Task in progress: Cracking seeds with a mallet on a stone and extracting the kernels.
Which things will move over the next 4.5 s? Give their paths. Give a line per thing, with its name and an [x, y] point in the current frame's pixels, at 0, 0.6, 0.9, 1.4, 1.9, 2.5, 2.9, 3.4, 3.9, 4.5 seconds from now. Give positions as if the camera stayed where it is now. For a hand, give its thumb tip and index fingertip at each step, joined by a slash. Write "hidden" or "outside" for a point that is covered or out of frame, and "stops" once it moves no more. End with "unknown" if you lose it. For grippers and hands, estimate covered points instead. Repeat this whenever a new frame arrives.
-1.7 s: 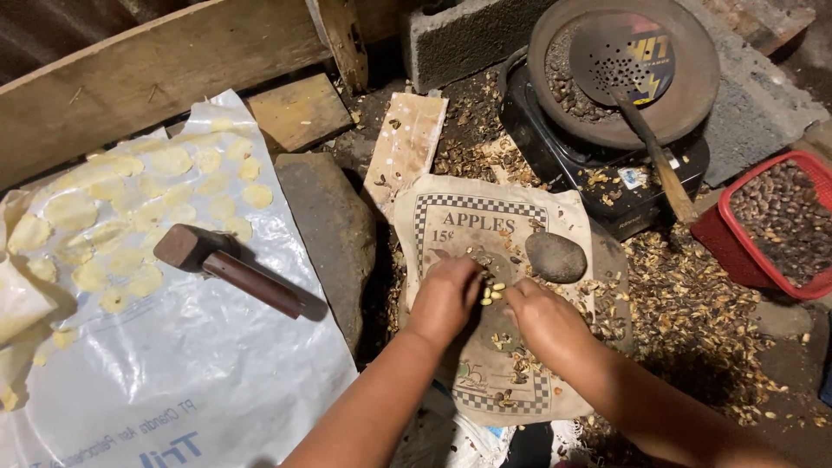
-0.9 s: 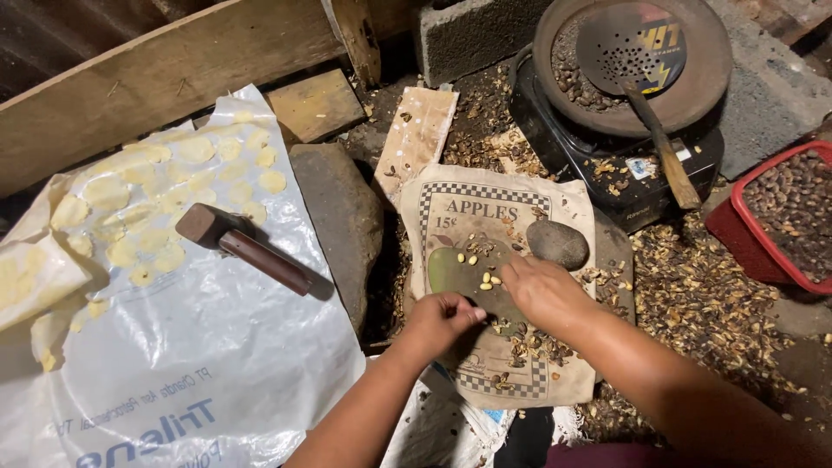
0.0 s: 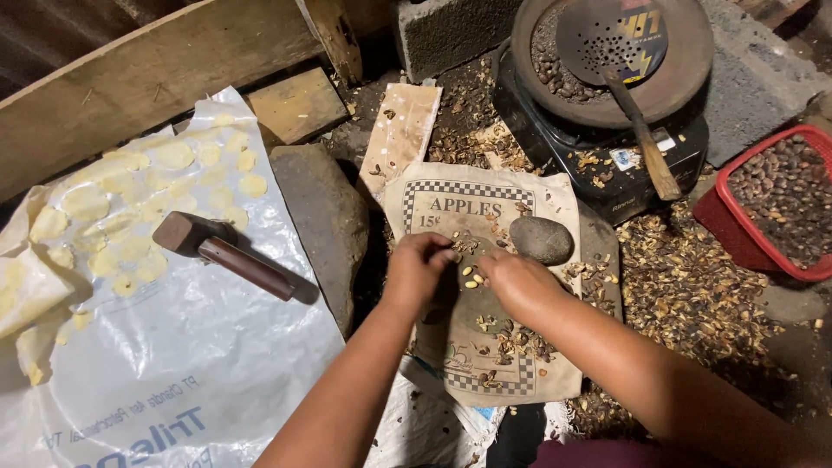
wooden-handled mallet: [220, 251] [220, 251] [220, 251] [220, 251] [220, 251] [220, 251] [220, 251] [220, 251] [269, 236] [228, 191]
handful of pale yellow kernels: [472, 277] [456, 265] [441, 268] [439, 257] [441, 272] [418, 286] [444, 287] [81, 293] [231, 221] hidden
left hand: [450, 257]/[447, 248] [458, 271]/[455, 263] [431, 260]/[437, 254] [436, 256]/[441, 260] [437, 257]/[443, 256] [422, 264]/[433, 266] [448, 262]/[466, 253] [97, 231]/[134, 220] [249, 222]/[254, 216] [177, 247]/[172, 236]
right hand: [489, 283]/[485, 279] [487, 293]/[480, 282] [492, 279]/[500, 287] [478, 274]/[473, 272] [472, 270]/[474, 266] [491, 308]/[482, 298] [457, 292]/[446, 275] [254, 281]/[270, 256] [269, 258]/[312, 233] [240, 216]/[279, 208]

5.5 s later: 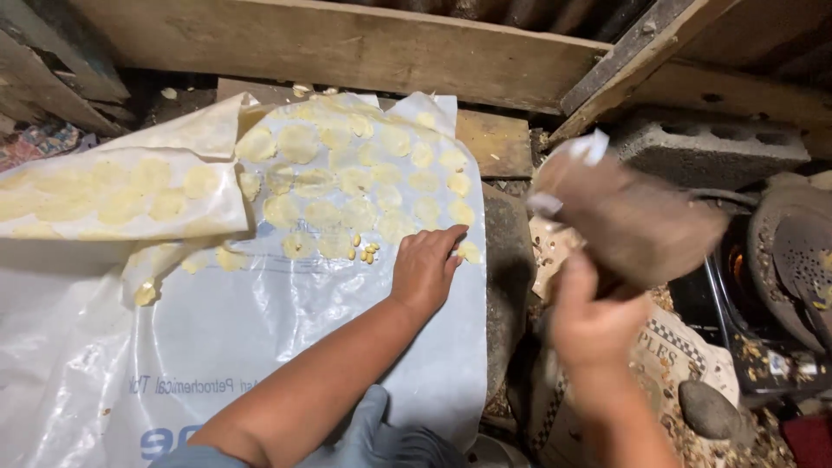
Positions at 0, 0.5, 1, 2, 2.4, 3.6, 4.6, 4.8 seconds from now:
wooden-handled mallet: [621, 241] [522, 234] [494, 250] [469, 275] [522, 274] [508, 207] [450, 196] [416, 239]
left hand: [453, 257]/[459, 228] [383, 240]/[381, 228] [411, 255]/[411, 253] [387, 246]/[391, 242] [432, 266]/[435, 239] [373, 258]/[365, 252] [371, 258]/[364, 253] [359, 266]/[350, 264]
right hand: [562, 258]/[562, 258] [494, 256]/[522, 261] [484, 270]/[511, 267] [455, 297]/[480, 296] [499, 280]/[509, 297] [461, 240]/[481, 255] [418, 236]/[438, 250] [415, 274]/[434, 257]

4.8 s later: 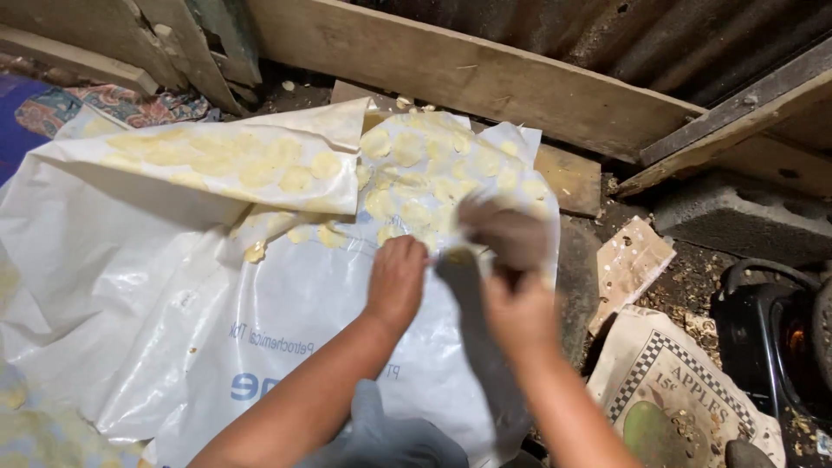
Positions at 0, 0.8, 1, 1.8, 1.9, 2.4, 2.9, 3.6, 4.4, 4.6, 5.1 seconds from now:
wooden-handled mallet: [507, 247] [467, 249] [471, 228] [448, 279] [447, 266] [442, 252] [504, 229] [449, 265] [464, 374] [470, 365] [513, 332]
white plastic sheet with flattened chips: [361, 277] [361, 277] [361, 277] [361, 277] [361, 277] [361, 277] [361, 277] [361, 277] [361, 277] [375, 275] [347, 249]
left hand: [434, 264]/[426, 261] [408, 267]/[413, 260] [399, 268]/[409, 255] [395, 270]/[392, 269] [395, 268]/[390, 269] [376, 289]/[383, 278] [408, 271]/[408, 236] [384, 259]/[382, 249] [387, 238]/[388, 223] [407, 221]/[408, 185] [391, 183]/[387, 147]
right hand: [499, 278]/[516, 266] [465, 262]/[489, 261] [467, 250]/[492, 250] [445, 297]/[473, 288] [445, 283]/[470, 286] [446, 270]/[466, 272] [481, 259]/[507, 271] [452, 284]/[482, 272] [464, 403]/[482, 367] [466, 396]/[483, 362] [482, 359]/[504, 340]

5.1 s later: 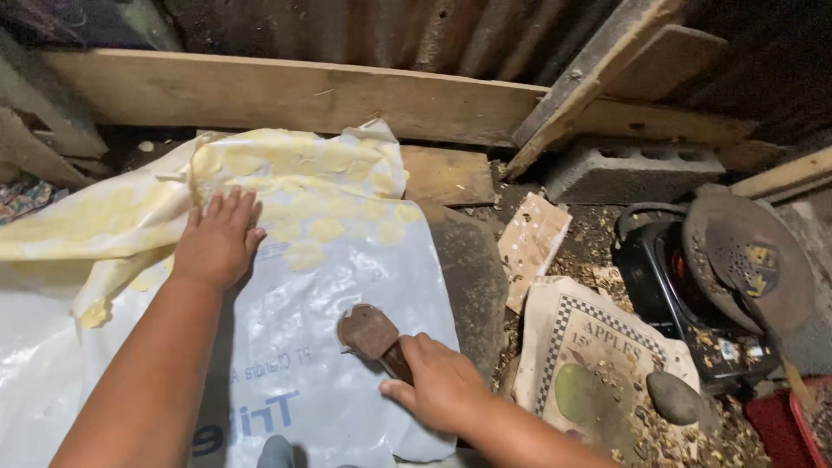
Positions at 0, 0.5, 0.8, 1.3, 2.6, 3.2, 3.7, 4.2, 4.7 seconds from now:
wooden-handled mallet: [387, 351] [522, 352] stops
perforated metal ladle: [746, 302] [821, 374] outside outside outside outside outside outside outside
white plastic sheet with flattened chips: [247, 306] [396, 243] stops
left hand: [262, 228]/[249, 193] [367, 363]/[401, 304] [574, 425]/[609, 404] [628, 438]/[627, 386] [645, 451]/[642, 399] [644, 450]/[640, 399] stops
right hand: [394, 379]/[414, 351] [787, 428]/[815, 442] [815, 385]/[816, 366] [794, 372]/[782, 355] outside [781, 361]/[773, 351] [790, 358]/[781, 348] outside [787, 367]/[774, 356]

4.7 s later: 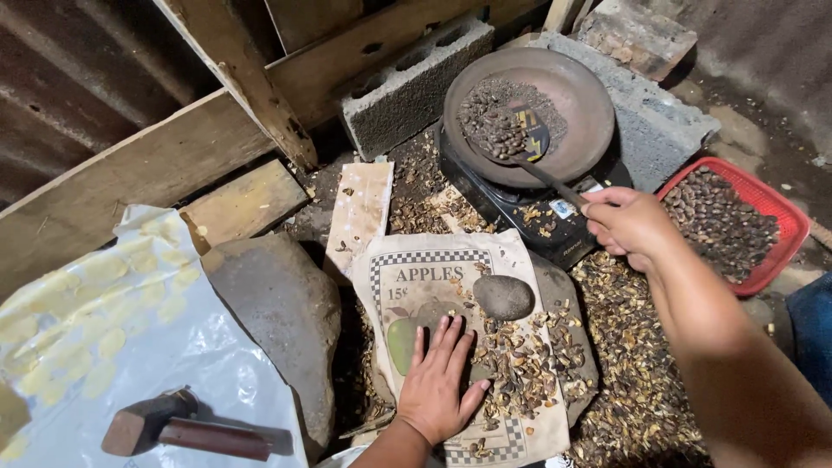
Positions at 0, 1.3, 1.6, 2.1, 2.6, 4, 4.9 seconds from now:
round grey stone: [503, 296] [503, 296] [503, 296] [503, 296] [503, 296] [503, 296] [483, 318]
perforated metal ladle: [524, 164] [536, 143] [537, 145] [532, 149] [531, 158] [507, 180] [507, 180]
right hand: [591, 210]/[582, 203] [598, 203]/[592, 191] [598, 208]/[591, 197] [597, 213]/[590, 204] [604, 213]/[596, 203] [491, 173]/[491, 170] [497, 322]/[494, 289]

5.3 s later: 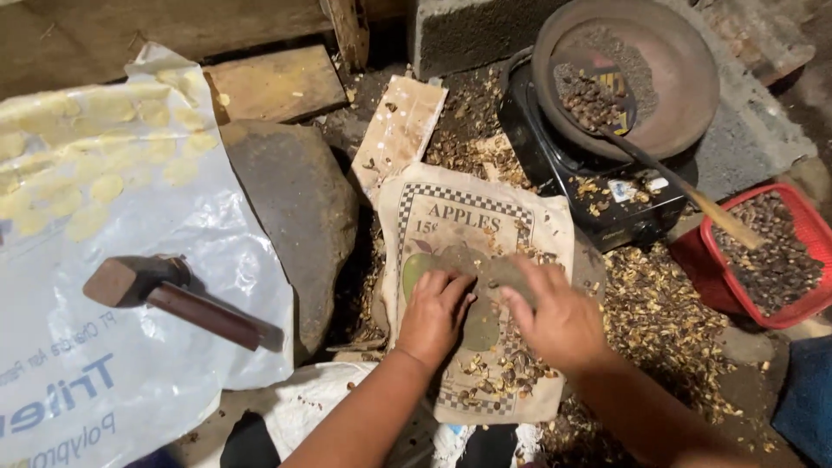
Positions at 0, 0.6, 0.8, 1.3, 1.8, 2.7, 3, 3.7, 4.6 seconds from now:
round grey stone: [510, 278] [485, 282] [504, 281] [475, 281] [492, 281] [504, 284] [490, 287] [467, 272] [455, 282]
left hand: [468, 296]/[470, 285] [458, 294]/[457, 276] [456, 292]/[458, 280] [455, 294]/[454, 272] [453, 289]/[452, 275] [466, 290]/[463, 282] [455, 288]/[459, 269] [445, 292]/[439, 267] [439, 289]/[435, 274]
right hand: [505, 298]/[505, 266] [486, 297]/[487, 266] [496, 292]/[507, 264] [474, 298]/[471, 267] [479, 292]/[493, 267] [504, 295]/[508, 263] [499, 293]/[492, 258] [468, 300]/[466, 264] [455, 294]/[454, 260]

